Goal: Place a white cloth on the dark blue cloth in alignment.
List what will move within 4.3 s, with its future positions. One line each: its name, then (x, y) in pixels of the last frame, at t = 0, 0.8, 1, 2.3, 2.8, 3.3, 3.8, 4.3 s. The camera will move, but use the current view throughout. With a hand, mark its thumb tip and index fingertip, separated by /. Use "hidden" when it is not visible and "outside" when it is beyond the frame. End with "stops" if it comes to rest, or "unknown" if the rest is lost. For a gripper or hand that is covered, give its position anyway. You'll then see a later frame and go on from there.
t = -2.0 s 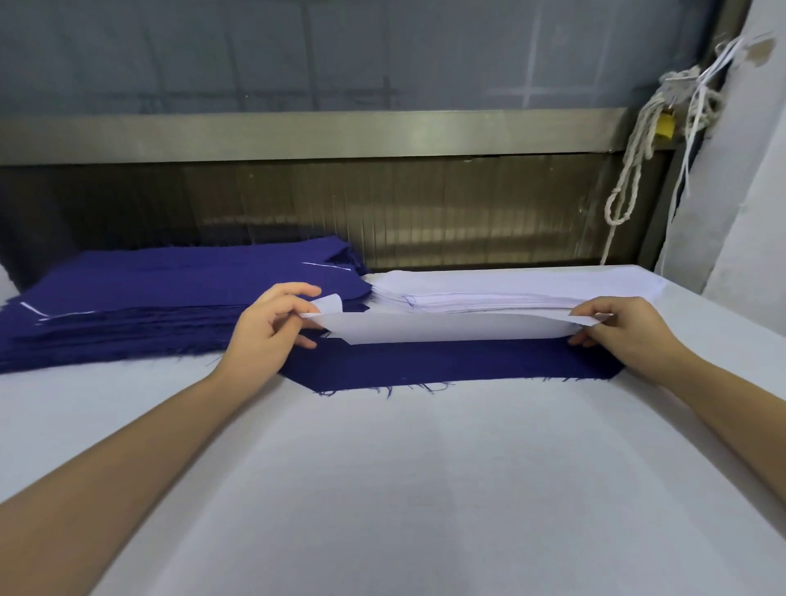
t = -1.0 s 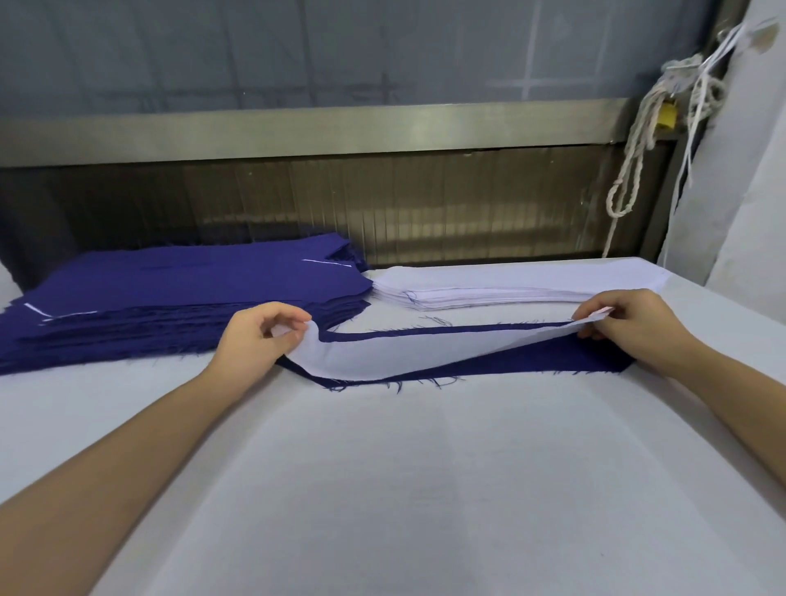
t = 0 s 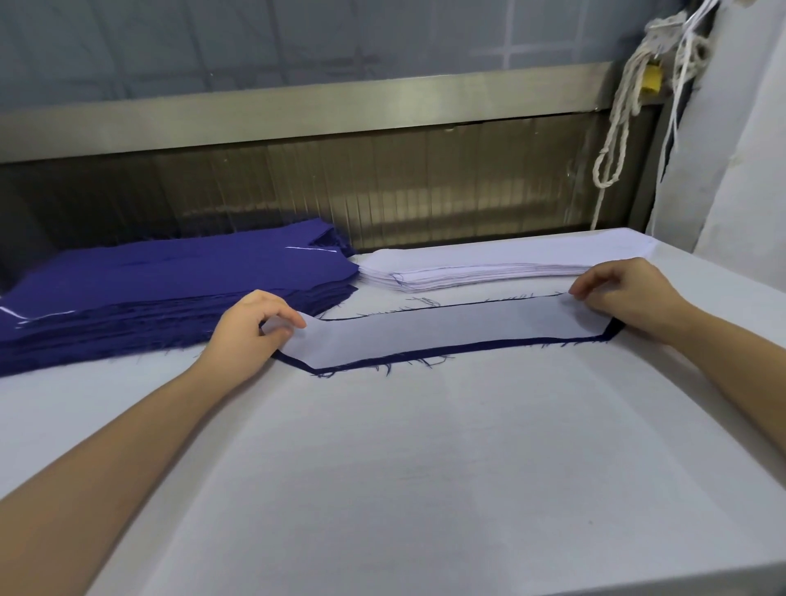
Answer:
white cloth strip: (506, 253) (506, 253) (506, 253) (511, 251) (506, 249) (503, 250) (480, 255) (449, 275)
left hand: (286, 330)/(306, 323) (269, 340)/(300, 333) (279, 339)/(300, 335) (382, 264)/(384, 248) (380, 259)/(384, 245) (368, 255)/(376, 252) (365, 255)/(373, 255) (328, 291)/(333, 290)
right hand: (590, 294)/(571, 294) (596, 300)/(571, 300) (592, 299)/(572, 304) (436, 256)/(426, 259) (426, 244)/(421, 248) (421, 257)/(416, 252) (465, 254)/(455, 255) (506, 259)/(496, 261)

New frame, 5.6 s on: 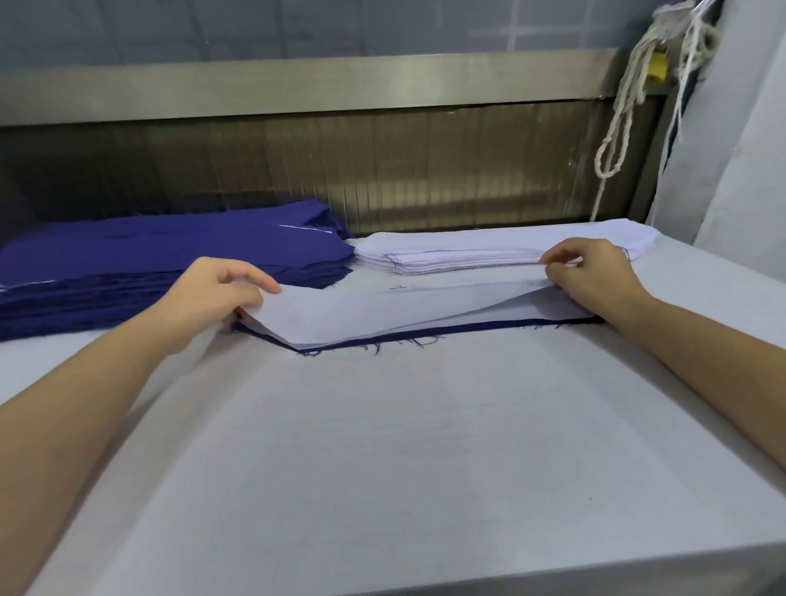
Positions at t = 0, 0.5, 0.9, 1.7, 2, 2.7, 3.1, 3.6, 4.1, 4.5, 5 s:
left hand: (255, 295)/(278, 292) (268, 296)/(279, 298) (268, 297)/(288, 299) (276, 308)/(291, 305) (276, 310)/(292, 306) (277, 312)/(292, 307) (278, 314)/(292, 310) (273, 313)/(289, 307) (272, 308)/(285, 302) (272, 318)/(284, 310) (263, 279)/(274, 278)
right hand: (553, 264)/(541, 261) (565, 279)/(540, 271) (568, 283)/(543, 287) (576, 278)/(546, 283) (576, 279)/(546, 282) (572, 281)/(547, 290) (577, 280)/(549, 289) (576, 280)/(555, 289) (581, 275)/(556, 284) (568, 279)/(552, 285) (474, 254)/(464, 253)

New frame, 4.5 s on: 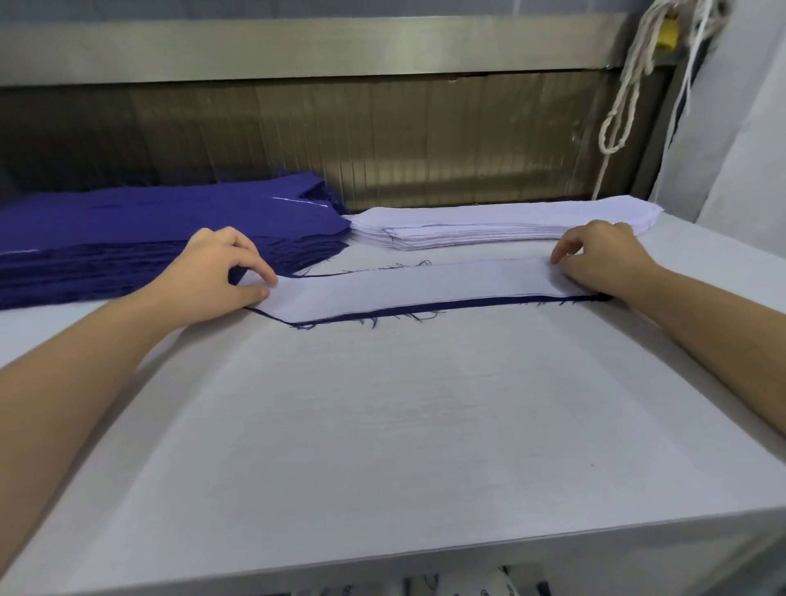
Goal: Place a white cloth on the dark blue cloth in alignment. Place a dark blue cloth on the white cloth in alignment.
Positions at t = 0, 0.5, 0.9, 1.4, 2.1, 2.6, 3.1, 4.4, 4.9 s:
dark blue cloth strip: (176, 194) (176, 194) (176, 194) (176, 194) (163, 193) (174, 188) (192, 180) (400, 247) (390, 258)
left hand: (265, 291)/(277, 282) (255, 251)/(267, 250) (242, 210)/(247, 203) (240, 203)/(238, 191) (239, 207)/(238, 191) (241, 208)/(230, 177) (249, 198)/(243, 172) (256, 256)/(274, 231) (233, 252)/(253, 241)
right hand: (570, 254)/(553, 261) (474, 227)/(463, 227) (344, 196)/(325, 186) (303, 183)/(290, 185) (299, 171)/(290, 175) (288, 134)/(285, 139) (345, 158)/(334, 161) (555, 203)/(536, 230) (533, 256)/(513, 249)

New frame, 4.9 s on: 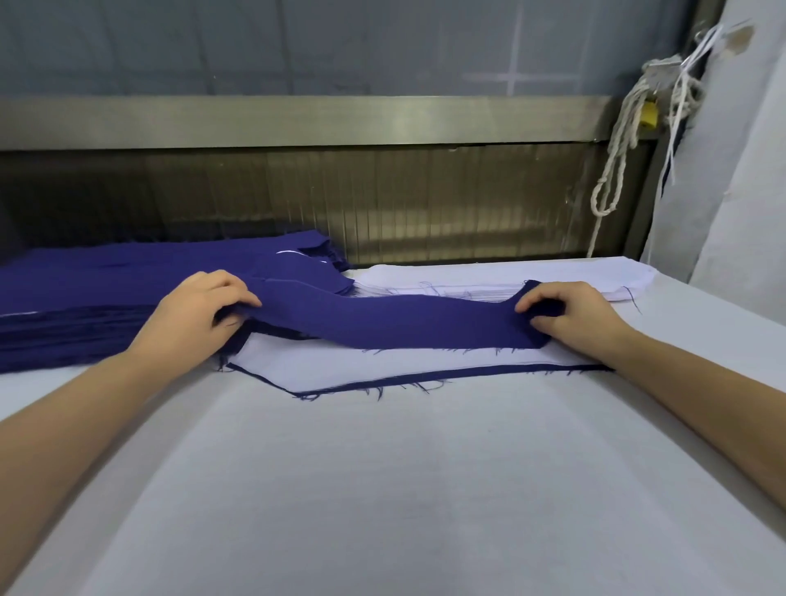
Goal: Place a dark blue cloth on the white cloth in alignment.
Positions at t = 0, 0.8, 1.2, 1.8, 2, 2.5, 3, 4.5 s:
dark blue cloth strip: (395, 321) (412, 340) (413, 337) (426, 349) (427, 349) (427, 346) (430, 352) (426, 345)
left hand: (238, 315)/(258, 303) (233, 329)/(273, 319) (237, 318)/(263, 323) (264, 328)/(284, 324) (248, 328)/(282, 323) (242, 330)/(273, 332) (245, 349)/(278, 350) (286, 359)/(297, 343)
right hand: (537, 320)/(517, 313) (583, 308)/(552, 313) (588, 301)/(559, 305) (584, 312)/(564, 320) (587, 313)/(563, 322) (593, 306)/(569, 314) (594, 310)/(568, 317) (579, 288)/(564, 281)

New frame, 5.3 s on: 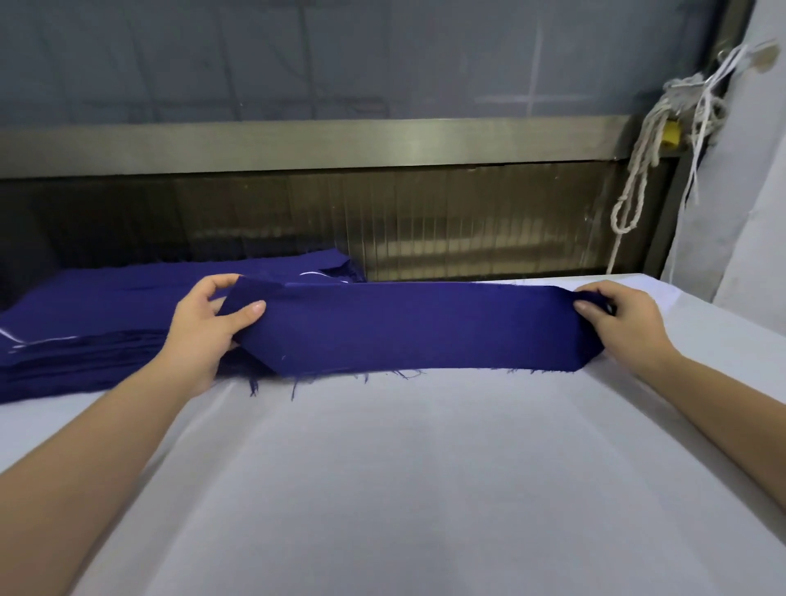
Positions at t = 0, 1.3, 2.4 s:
dark blue cloth strip: (415, 326) (211, 306) (223, 306)
left hand: (263, 301)/(249, 274) (49, 315)/(30, 299) (93, 313)/(93, 282)
right hand: (580, 301)/(570, 298) (345, 290)/(351, 278) (344, 290)/(339, 277)

